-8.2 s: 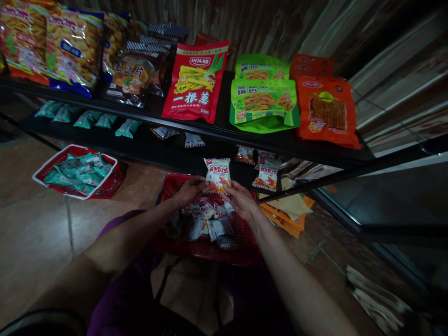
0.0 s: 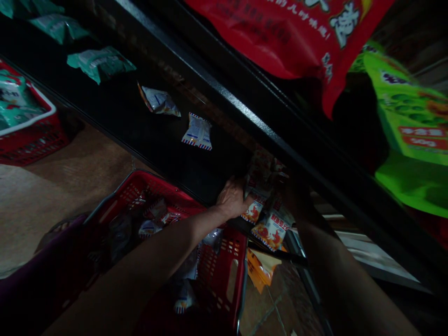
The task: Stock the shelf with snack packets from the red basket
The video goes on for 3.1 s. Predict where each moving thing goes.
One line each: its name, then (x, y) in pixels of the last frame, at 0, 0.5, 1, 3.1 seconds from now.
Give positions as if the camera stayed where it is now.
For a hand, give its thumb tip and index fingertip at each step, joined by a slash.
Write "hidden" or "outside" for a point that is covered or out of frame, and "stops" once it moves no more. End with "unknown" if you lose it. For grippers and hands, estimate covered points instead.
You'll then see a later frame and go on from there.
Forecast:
left hand: (252, 195)/(250, 184) (251, 191)/(251, 181) (235, 202)/(236, 191) unknown

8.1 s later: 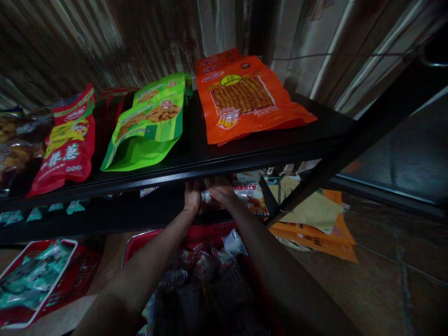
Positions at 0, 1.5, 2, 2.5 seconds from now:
left hand: (197, 180)/(199, 179) (197, 181)/(196, 177) (181, 219)/(185, 209) (148, 293)/(161, 277)
right hand: (209, 182)/(207, 177) (212, 181)/(213, 180) (226, 175)/(221, 176) (202, 232)/(204, 219)

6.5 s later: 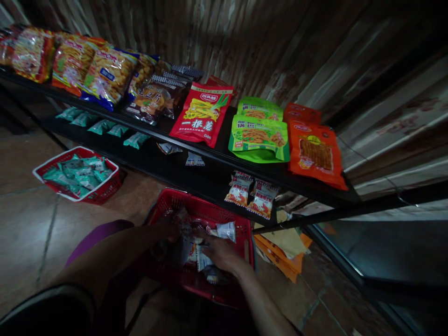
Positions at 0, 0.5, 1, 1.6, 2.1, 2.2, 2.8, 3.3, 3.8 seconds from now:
white and orange snack packet: hidden hidden hidden (212, 228) (202, 209) (203, 208) (208, 203) (214, 223) (218, 224)
right hand: (205, 249)/(197, 235) (213, 246)/(206, 234) (221, 213)/(213, 218) (219, 214)/(217, 215) (211, 215)/(208, 215) (209, 218)/(208, 214) (211, 214)/(210, 209) (221, 210)/(220, 208) (228, 207)/(227, 209)

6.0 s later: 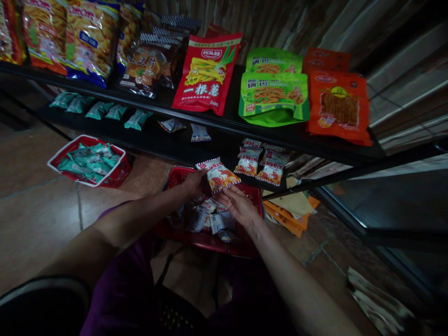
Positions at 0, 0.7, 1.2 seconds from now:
white and orange snack packet: (218, 175) (218, 183) (212, 185)
left hand: (208, 171)/(211, 173) (201, 157)/(199, 158) (202, 165)/(203, 165)
right hand: (223, 189)/(226, 188) (225, 198)/(225, 195) (220, 201)/(222, 203)

